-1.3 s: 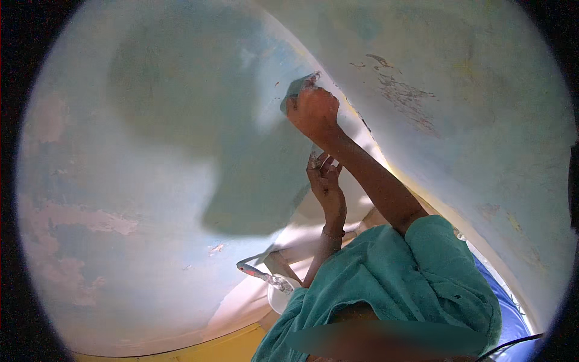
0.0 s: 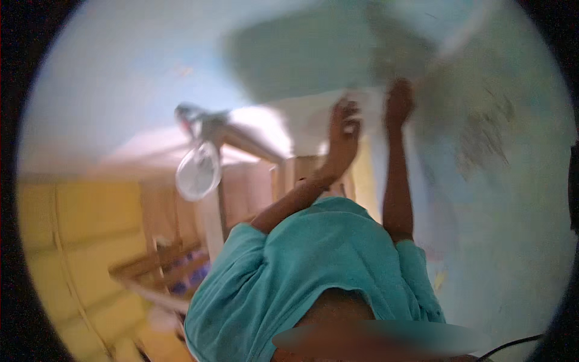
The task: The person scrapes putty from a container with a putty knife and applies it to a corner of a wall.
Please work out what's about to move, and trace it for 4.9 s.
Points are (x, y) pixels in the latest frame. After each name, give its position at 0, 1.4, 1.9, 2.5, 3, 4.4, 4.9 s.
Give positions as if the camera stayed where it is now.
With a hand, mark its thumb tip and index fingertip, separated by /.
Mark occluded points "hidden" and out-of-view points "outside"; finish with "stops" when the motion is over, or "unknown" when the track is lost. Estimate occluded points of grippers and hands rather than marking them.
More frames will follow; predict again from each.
lump of white putty: hidden hidden hidden hidden (211, 169) (213, 144) (416, 78)
left hand: (356, 123)/(348, 98) (186, 183)/(179, 176) (195, 191)/(186, 187) (222, 185)/(178, 176) (221, 183)/(177, 177) (204, 180)/(167, 172) (293, 140)/(274, 108)
right hand: (386, 90)/(392, 80) (208, 166)/(207, 159) (193, 165)/(191, 158) (213, 167)/(212, 166) (216, 175)/(217, 172) (227, 147)/(219, 136) (385, 95)/(411, 79)

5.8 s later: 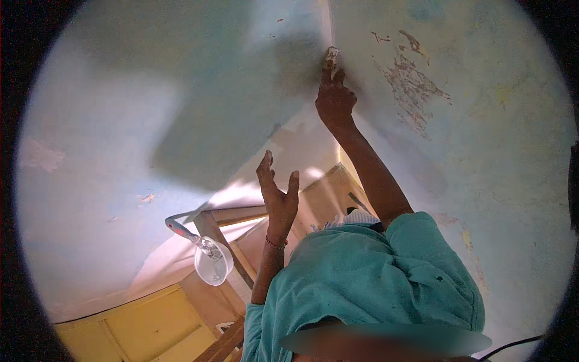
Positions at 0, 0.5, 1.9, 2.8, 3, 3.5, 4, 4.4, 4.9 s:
lump of white putty: (332, 57) (333, 57) (333, 73) (335, 56) (337, 53) (334, 71) (330, 67) (336, 80) (329, 56)
left hand: (295, 174)/(269, 153) (294, 175)/(271, 155) (332, 141)/(313, 113) (328, 144)/(308, 119) unknown
right hand: (329, 87)/(333, 58) (330, 91)/(333, 60) (335, 100)/(334, 66) (338, 99)/(339, 68) (339, 91)/(339, 60) (341, 101)/(335, 72) (334, 103)/(334, 72) (333, 100)/(338, 75) (334, 86)/(332, 57)

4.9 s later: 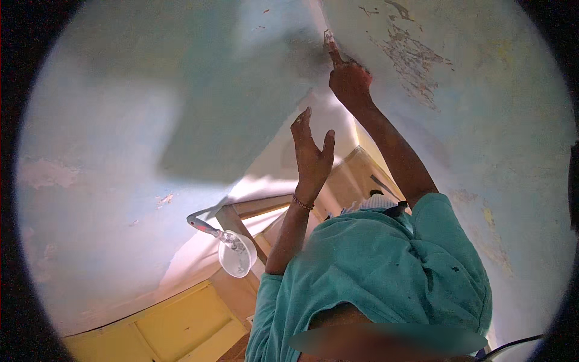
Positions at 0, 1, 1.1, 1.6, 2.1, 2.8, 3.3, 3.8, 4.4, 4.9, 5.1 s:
lump of white putty: (328, 37) (339, 70) (336, 67) (333, 48) hidden hidden hidden hidden hidden hidden hidden
right hand: (339, 67)/(331, 38) (335, 86)/(339, 66) (329, 85)/(335, 70) (329, 74)/(341, 58) (302, 54)/(307, 51) (307, 69)/(317, 51) (323, 63)/(322, 58) (317, 66)/(318, 59) (343, 71)/(340, 73) (322, 83)/(327, 70) (317, 86)/(325, 72)

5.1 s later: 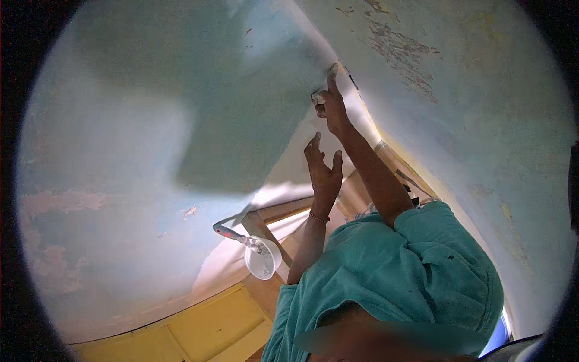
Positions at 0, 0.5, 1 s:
left hand: (339, 153)/(319, 135) (337, 154)/(316, 137) (316, 159)/(288, 147)
right hand: (321, 89)/(328, 73) (322, 68)/(322, 70) (322, 52)/(320, 46)

